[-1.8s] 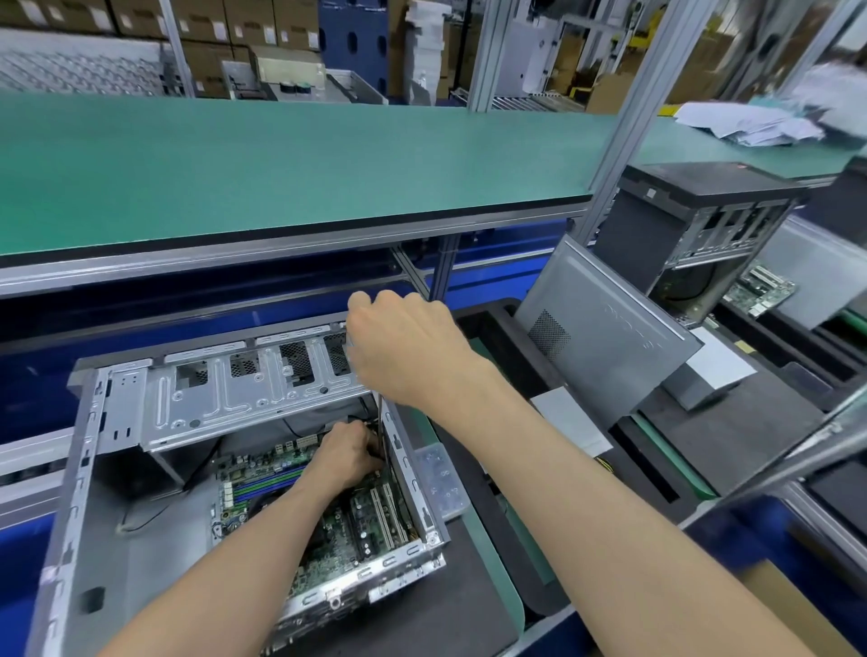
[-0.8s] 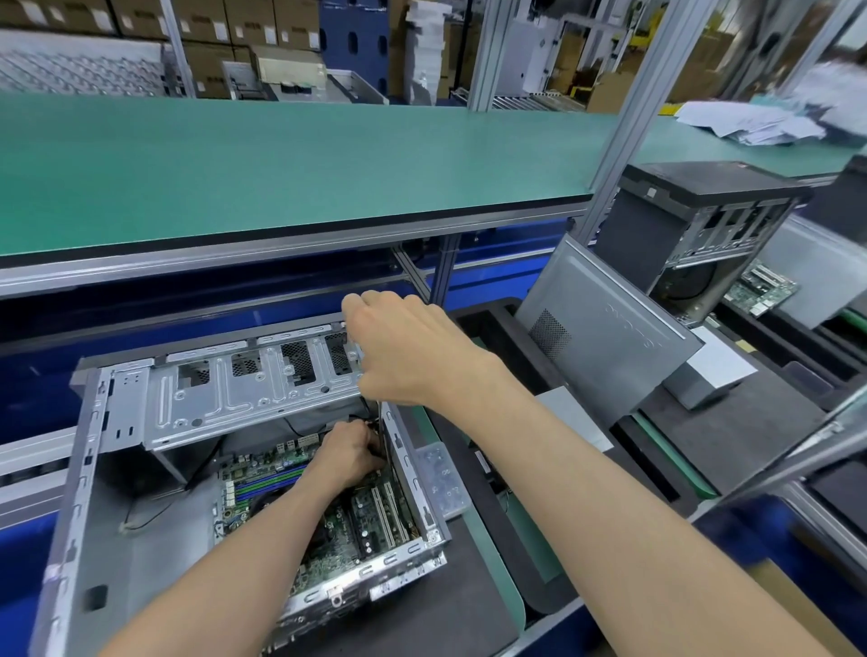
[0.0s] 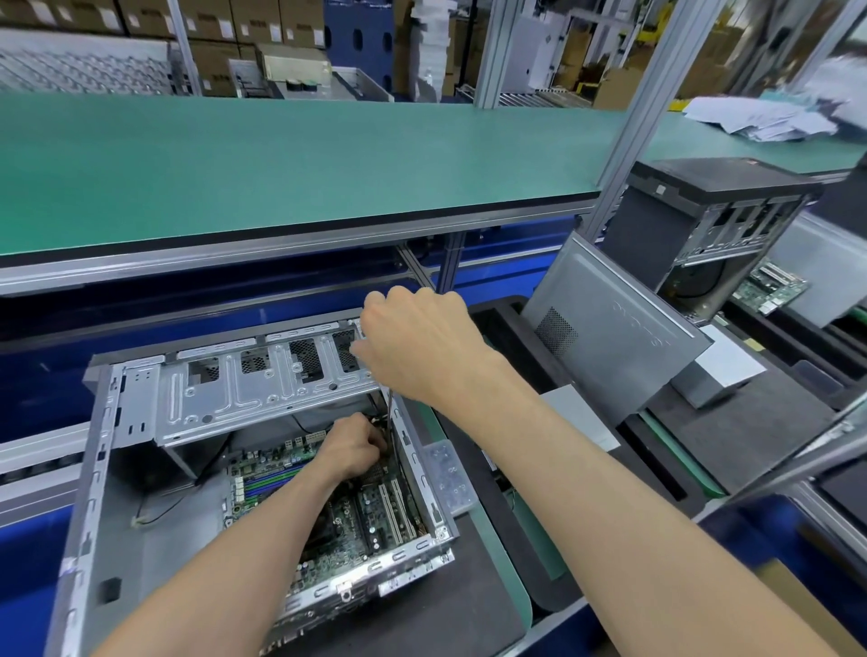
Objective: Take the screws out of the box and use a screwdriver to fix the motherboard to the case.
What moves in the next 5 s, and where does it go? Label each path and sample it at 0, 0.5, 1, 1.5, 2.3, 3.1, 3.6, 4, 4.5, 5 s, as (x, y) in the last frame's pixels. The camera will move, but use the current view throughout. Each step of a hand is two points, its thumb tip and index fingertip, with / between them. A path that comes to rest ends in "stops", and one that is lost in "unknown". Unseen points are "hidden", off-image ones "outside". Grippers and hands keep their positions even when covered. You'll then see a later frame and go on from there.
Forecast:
orange and black screwdriver: (389, 401) (390, 401) (391, 401) (393, 400) hidden hidden hidden hidden (394, 408) (367, 345)
left hand: (360, 451)/(384, 452) (363, 455)/(385, 457) (362, 455)/(383, 457) (362, 457)/(381, 455) (361, 459)/(375, 465) (361, 458)/(382, 460) (363, 455)/(384, 456) (363, 455)/(385, 455) (363, 445)/(382, 443) (261, 455)/(279, 440)
right hand: (362, 332)/(380, 317) (370, 359)/(369, 322) (374, 352)/(375, 329) (370, 331)/(392, 324) (363, 356)/(375, 326) (377, 355)/(377, 325) (377, 350)/(382, 334) (379, 344)/(384, 332) (370, 338)/(388, 325) (360, 297)/(370, 286)

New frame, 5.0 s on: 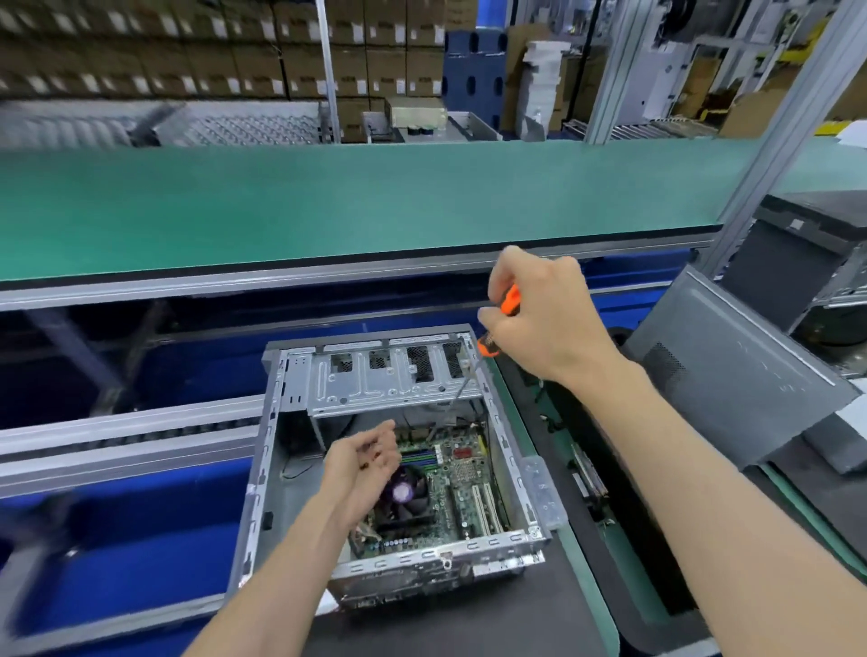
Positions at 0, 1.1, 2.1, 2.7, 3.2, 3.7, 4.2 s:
orange and black screwdriver: (489, 344) (449, 339) (445, 329) (443, 329) (441, 330) (442, 330) (469, 319)
small screw: hidden hidden hidden (341, 420) (338, 415) (335, 409) (370, 421)
left hand: (381, 435)/(395, 426) (370, 441)/(373, 435) (350, 424)/(359, 425) (333, 419)/(346, 416) (327, 417)/(337, 413) (324, 418)/(335, 409) (351, 431)/(367, 433)
right hand: (487, 305)/(497, 296) (451, 292)/(469, 285) (455, 279)/(473, 277) (454, 282)/(471, 281) (453, 288)/(472, 284) (445, 285)/(471, 283) (475, 262)/(496, 259)

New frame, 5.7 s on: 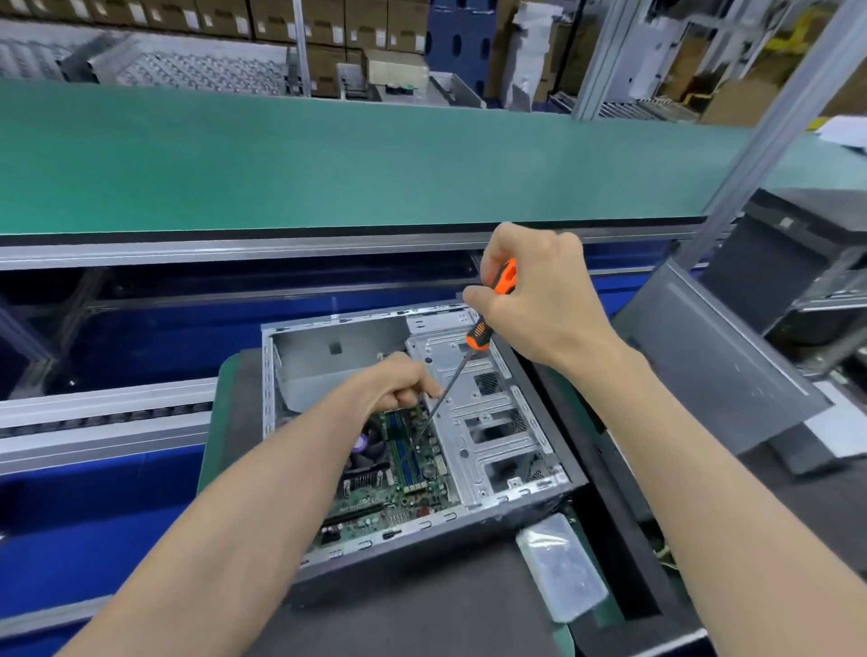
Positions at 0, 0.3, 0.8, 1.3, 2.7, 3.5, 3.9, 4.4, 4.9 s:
orange and black screwdriver: (475, 343) (455, 337) (357, 316) (313, 315) (332, 259) (412, 221) (406, 213) (397, 220) (396, 227)
small screw: hidden hidden hidden hidden (286, 379) (346, 361) (328, 357) (307, 366) (291, 365)
left hand: (439, 396)/(430, 395) (383, 366)/(380, 376) (325, 387)/(336, 384) (323, 372)/(318, 372) (227, 349)/(250, 363) (348, 365)/(351, 362) (325, 363)/(333, 360) (299, 363)/(315, 361) (276, 363)/(300, 358)
right hand: (468, 286)/(487, 280) (449, 282)/(467, 274) (350, 261)/(364, 248) (289, 266)/(308, 256) (317, 207)/(336, 195) (405, 145)/(433, 142) (396, 127)/(424, 122) (394, 148)/(421, 143) (399, 160)/(426, 157)

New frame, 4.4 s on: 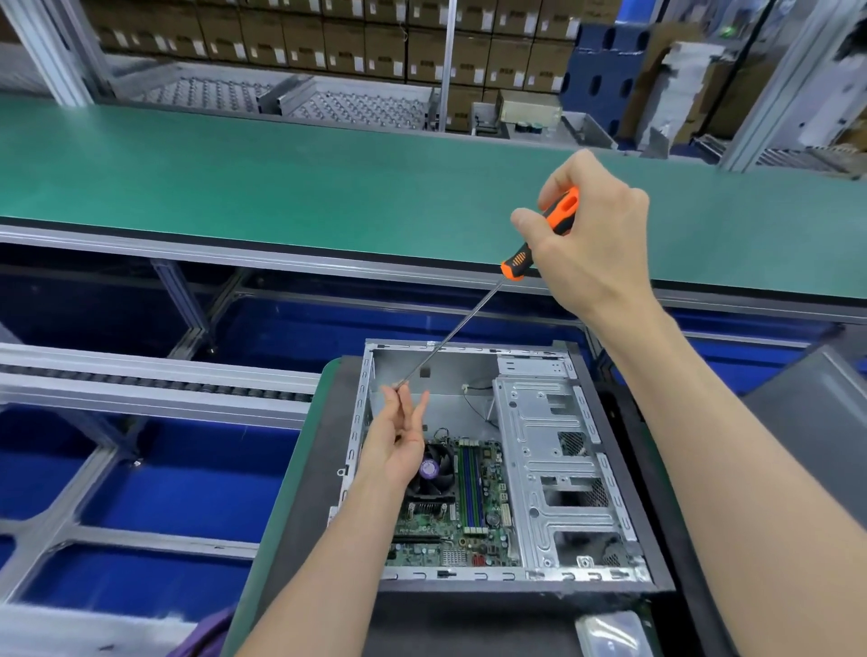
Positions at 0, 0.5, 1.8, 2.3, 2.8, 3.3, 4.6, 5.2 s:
orange and black screwdriver: (509, 274) (507, 280) (489, 281) (453, 316) (411, 328) (400, 337) (392, 373) (386, 385)
small screw: (398, 386) (385, 382) (400, 389) (409, 405) hidden hidden hidden hidden
left hand: (392, 382)/(406, 383) (373, 378)/(393, 377) (388, 385)/(406, 383) (370, 382)/(357, 407) (408, 373)/(409, 367) (402, 384)/(397, 382) (393, 390)/(385, 395) (388, 394)/(374, 415)
right hand: (519, 208)/(546, 205) (521, 218)/(549, 218) (495, 227)/(518, 220) (452, 266)/(465, 251) (396, 296)/(410, 281) (386, 311)/(397, 299) (384, 320)/(395, 313) (378, 331)/(382, 313)

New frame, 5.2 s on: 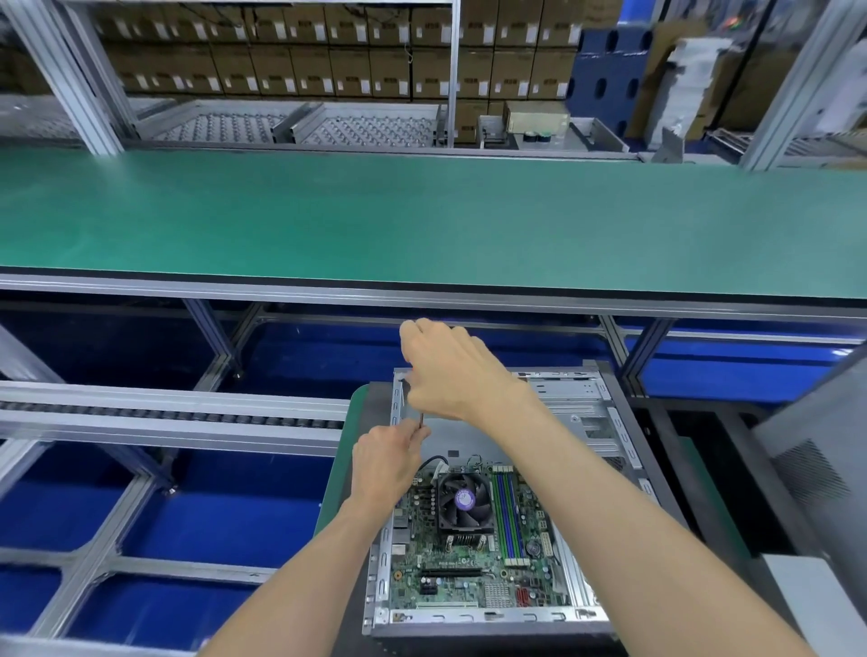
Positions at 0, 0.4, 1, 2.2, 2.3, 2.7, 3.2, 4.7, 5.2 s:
orange and black screwdriver: (421, 419) (425, 411) (424, 416) (419, 412) (415, 417) (414, 415) (423, 405) (424, 399) (420, 395)
left hand: (421, 425)/(408, 446) (422, 424)/(409, 445) (422, 424)/(411, 442) (420, 422)/(414, 428) (417, 421)/(410, 429) (415, 420)/(409, 431) (417, 421)/(414, 429) stops
right hand: (413, 368)/(416, 351) (410, 357)/(429, 340) (410, 362)/(424, 345) (395, 353)/(416, 340) (407, 372)/(407, 348) (406, 363)/(407, 344) (399, 346)/(426, 340) (398, 346)/(432, 347) (416, 368)/(413, 348)

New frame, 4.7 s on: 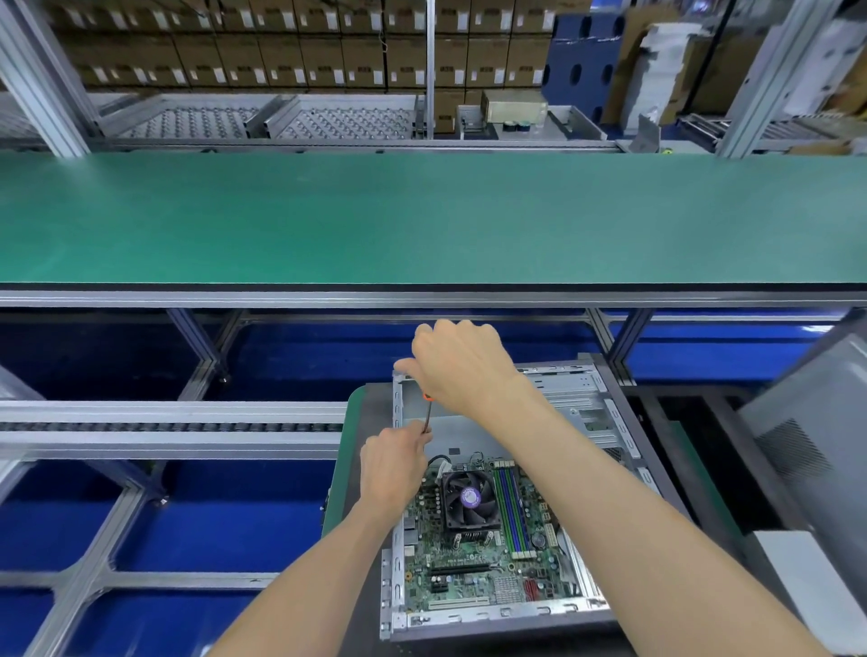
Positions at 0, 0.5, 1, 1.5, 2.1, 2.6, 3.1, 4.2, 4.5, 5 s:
orange and black screwdriver: (428, 402) (424, 399) (432, 408) (433, 409) (429, 408) (442, 397) (446, 399) (493, 305) (489, 317) (502, 310)
left hand: (416, 432)/(418, 434) (415, 429)/(418, 428) (417, 432)/(421, 432) (417, 432)/(422, 431) (415, 433)/(422, 426) (429, 426)/(429, 422) (426, 428)/(429, 424) (381, 455)/(392, 404) (385, 448)/(400, 398) (380, 431)/(403, 406)
right hand: (402, 353)/(437, 353) (422, 374)/(418, 355) (419, 356)/(436, 347) (412, 355)/(437, 345) (433, 371)/(429, 349) (444, 367)/(440, 350) (438, 377)/(453, 392) (502, 254)/(485, 304) (498, 264)/(466, 318) (516, 253)/(480, 295)

